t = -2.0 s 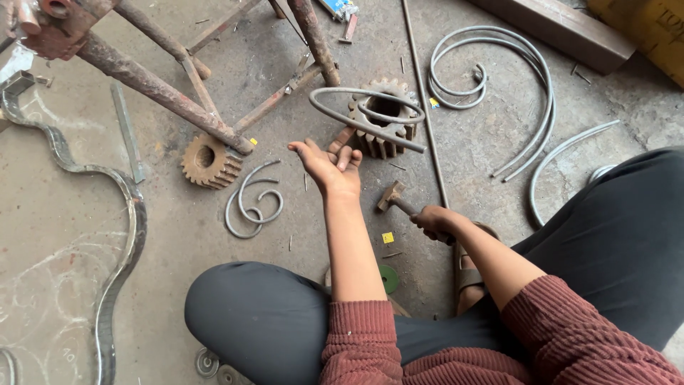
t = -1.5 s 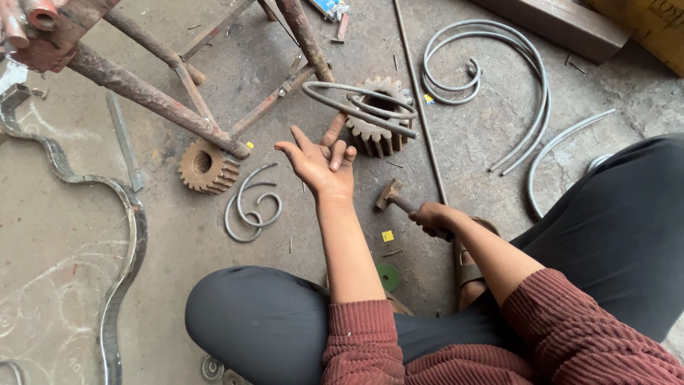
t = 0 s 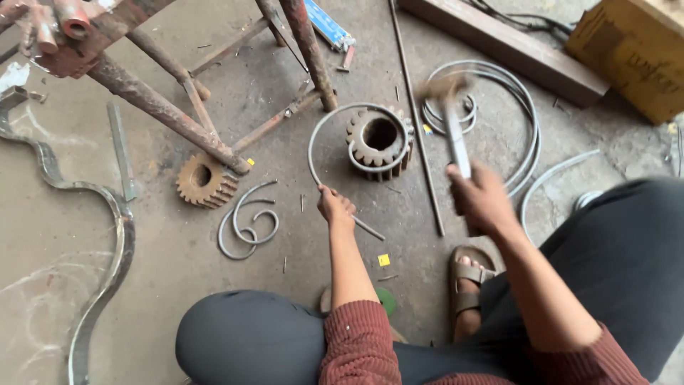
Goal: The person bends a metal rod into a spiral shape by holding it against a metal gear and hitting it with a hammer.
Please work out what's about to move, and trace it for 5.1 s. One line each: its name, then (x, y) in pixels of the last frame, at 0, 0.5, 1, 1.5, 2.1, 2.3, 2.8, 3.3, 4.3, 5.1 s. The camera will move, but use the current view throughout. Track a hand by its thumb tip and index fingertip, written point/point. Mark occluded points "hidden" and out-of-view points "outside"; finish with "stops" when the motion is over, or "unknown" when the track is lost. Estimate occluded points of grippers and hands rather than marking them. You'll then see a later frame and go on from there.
spiral metal rod: (358, 155) (362, 149) (361, 145) (359, 141) (365, 142) (369, 141) (367, 145) (372, 142) (376, 141) (366, 140)
metal-handled hammer: (456, 139) (479, 76) (516, 36) (451, 75) (470, 137) (555, 97) (410, 143) (385, 163) (501, 69) (540, 57)
left hand: (318, 184)/(334, 194) (329, 191)/(342, 200) (336, 187)/(349, 197) (337, 184)/(351, 189) (344, 182)/(359, 184) (345, 181)/(361, 182) (344, 183)/(360, 184) (345, 181)/(355, 182) (347, 178)/(361, 179) (345, 186)/(359, 186)
right hand: (449, 171)/(453, 178) (416, 117)/(424, 115) (531, 1)/(522, 7) (450, 103)/(452, 120) (465, 161)/(466, 181) (544, 108)/(546, 115) (414, 165)/(429, 168) (393, 174)/(409, 172) (494, 94)/(488, 110) (472, 95)/(470, 90)

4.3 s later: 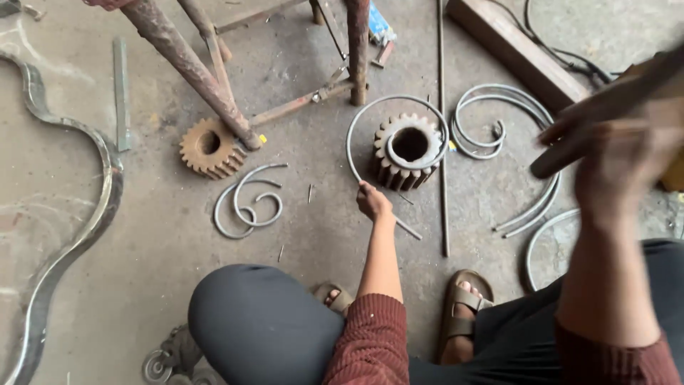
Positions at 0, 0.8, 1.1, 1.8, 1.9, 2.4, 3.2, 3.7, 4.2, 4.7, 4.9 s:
spiral metal rod: (394, 148) (384, 144) (386, 145) (408, 147) (403, 150) (414, 148) (423, 148) (431, 146) (430, 150) (407, 153) (392, 163)
metal-handled hammer: (609, 112) (636, 108) (469, 162) (414, 228) (410, 228) (412, 231) (411, 232) (410, 262) stops
left hand: (359, 180)/(370, 183) (355, 188)/(367, 190) (354, 185)/(361, 191) (411, 155)/(417, 160) (406, 160)/(409, 162) (374, 143)/(408, 147) (353, 147)/(411, 171) (369, 145)/(397, 154) (380, 170)/(376, 166) (348, 168)/(364, 186) (346, 181)/(366, 191)
right hand: (592, 136)/(565, 148) (542, 127)/(537, 121) (455, 202)/(458, 212) (408, 234)/(411, 247) (406, 237)/(412, 254) (407, 240)/(410, 252) (409, 243)/(413, 254) (442, 190)/(441, 172) (467, 117)/(448, 125) (491, 168)/(485, 165) (422, 253)/(436, 241)

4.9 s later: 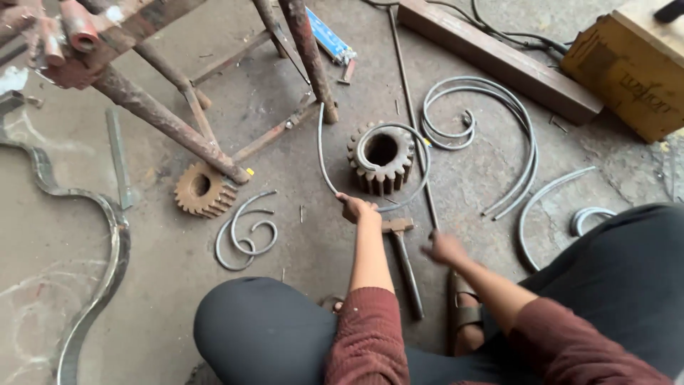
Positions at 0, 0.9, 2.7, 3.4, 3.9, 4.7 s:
spiral metal rod: (374, 166) (368, 165) (374, 167) (374, 170) (367, 164) (369, 151)
metal-handled hammer: (405, 262) (435, 239) (397, 124) (412, 100) (556, 44) (441, 208)
left hand: (334, 189)/(355, 196) (337, 197)/(352, 207) (348, 198)/(359, 199) (349, 202)/(359, 201) (349, 196)/(359, 196) (364, 157)/(366, 157)
right hand: (418, 248)/(431, 234) (423, 239)/(425, 249) (428, 133)/(432, 126) (416, 137)/(418, 138) (571, 56)/(539, 63) (438, 209)/(440, 220)

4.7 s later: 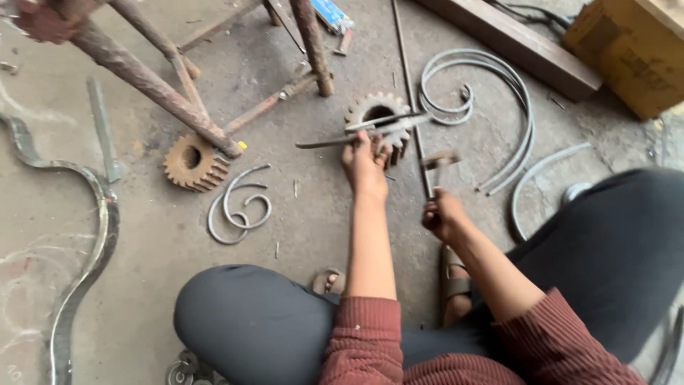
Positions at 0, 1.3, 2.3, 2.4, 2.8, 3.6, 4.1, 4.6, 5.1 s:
metal-handled hammer: (438, 187) (378, 211) stops
left hand: (361, 137)/(363, 137) (350, 150)/(355, 153) (333, 151)/(336, 145) (331, 151)/(331, 145) (333, 149)/(332, 145) (333, 150)/(332, 146) (333, 148)/(332, 145) (333, 148)/(332, 144) (319, 146)/(330, 147)
right hand: (435, 188)/(438, 199) (379, 218)/(380, 230) stops

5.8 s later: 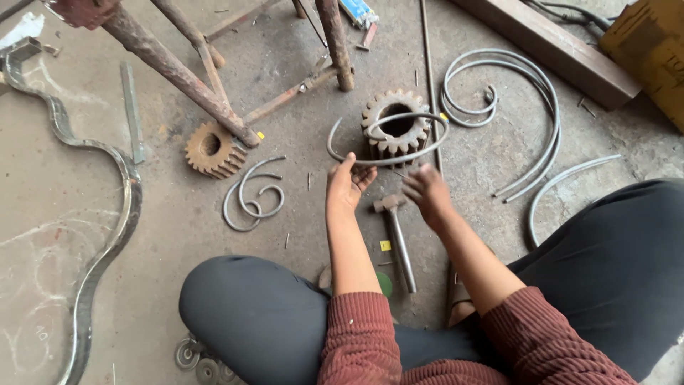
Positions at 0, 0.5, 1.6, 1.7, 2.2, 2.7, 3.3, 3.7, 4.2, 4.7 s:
spiral metal rod: (388, 139) (393, 143) (406, 162) (404, 161) (409, 158) (395, 154) (400, 158) (398, 159) (387, 160) (389, 136)
metal-handled hammer: (399, 237) (399, 237) (402, 247) (401, 246) (430, 235) (454, 217) (460, 56) (414, 103) (433, 129) (468, 206)
left hand: (351, 153)/(360, 160) (339, 160)/(345, 172) (356, 168)/(363, 183) (355, 169)/(362, 183) (358, 169)/(366, 183) (351, 171)/(361, 184) (356, 169)/(362, 180) (351, 171)/(357, 180) (342, 176)/(352, 187) (352, 143)/(357, 138)
right hand: (422, 168)/(415, 168) (426, 141)/(417, 140) (405, 255)/(410, 245) (406, 257)/(410, 248) (424, 234)/(431, 251) (449, 215)/(446, 230) (450, 95)/(448, 99) (414, 122)/(423, 135) (433, 146)/(435, 166) (451, 203)/(453, 207)

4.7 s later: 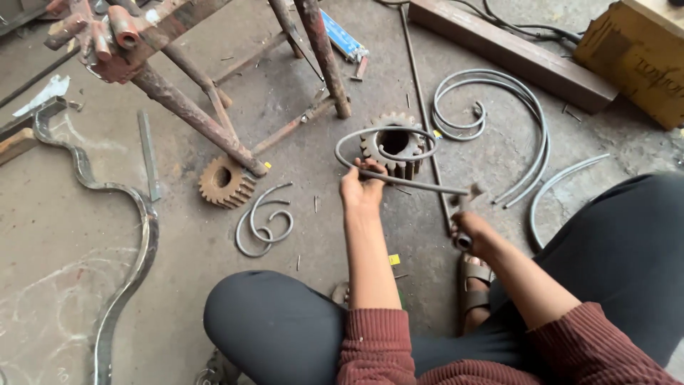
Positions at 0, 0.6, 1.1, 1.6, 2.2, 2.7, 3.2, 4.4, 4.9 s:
spiral metal rod: (387, 156) (400, 151) (398, 150) (398, 150) (398, 149) (397, 149) (396, 147) (379, 182) (382, 185)
metal-handled hammer: (466, 216) (413, 267) (414, 271) (409, 263) (412, 264) (411, 264) (416, 271) (415, 289) (411, 289)
left hand: (353, 165)/(357, 160) (390, 165)/(391, 162) (389, 163)/(392, 161) (385, 163)/(388, 162) (386, 163)/(388, 161) (384, 161)/(387, 160) (382, 160)/(386, 159) (331, 211)/(348, 221) (331, 209)/(351, 217)
right hand: (450, 216)/(452, 220) (396, 264)/(395, 267) (391, 257)/(416, 273) (399, 267)/(417, 275) (401, 267)/(418, 273) (404, 268)/(419, 274) (404, 262)/(414, 256) (434, 144)/(435, 140) (396, 282)/(405, 260)

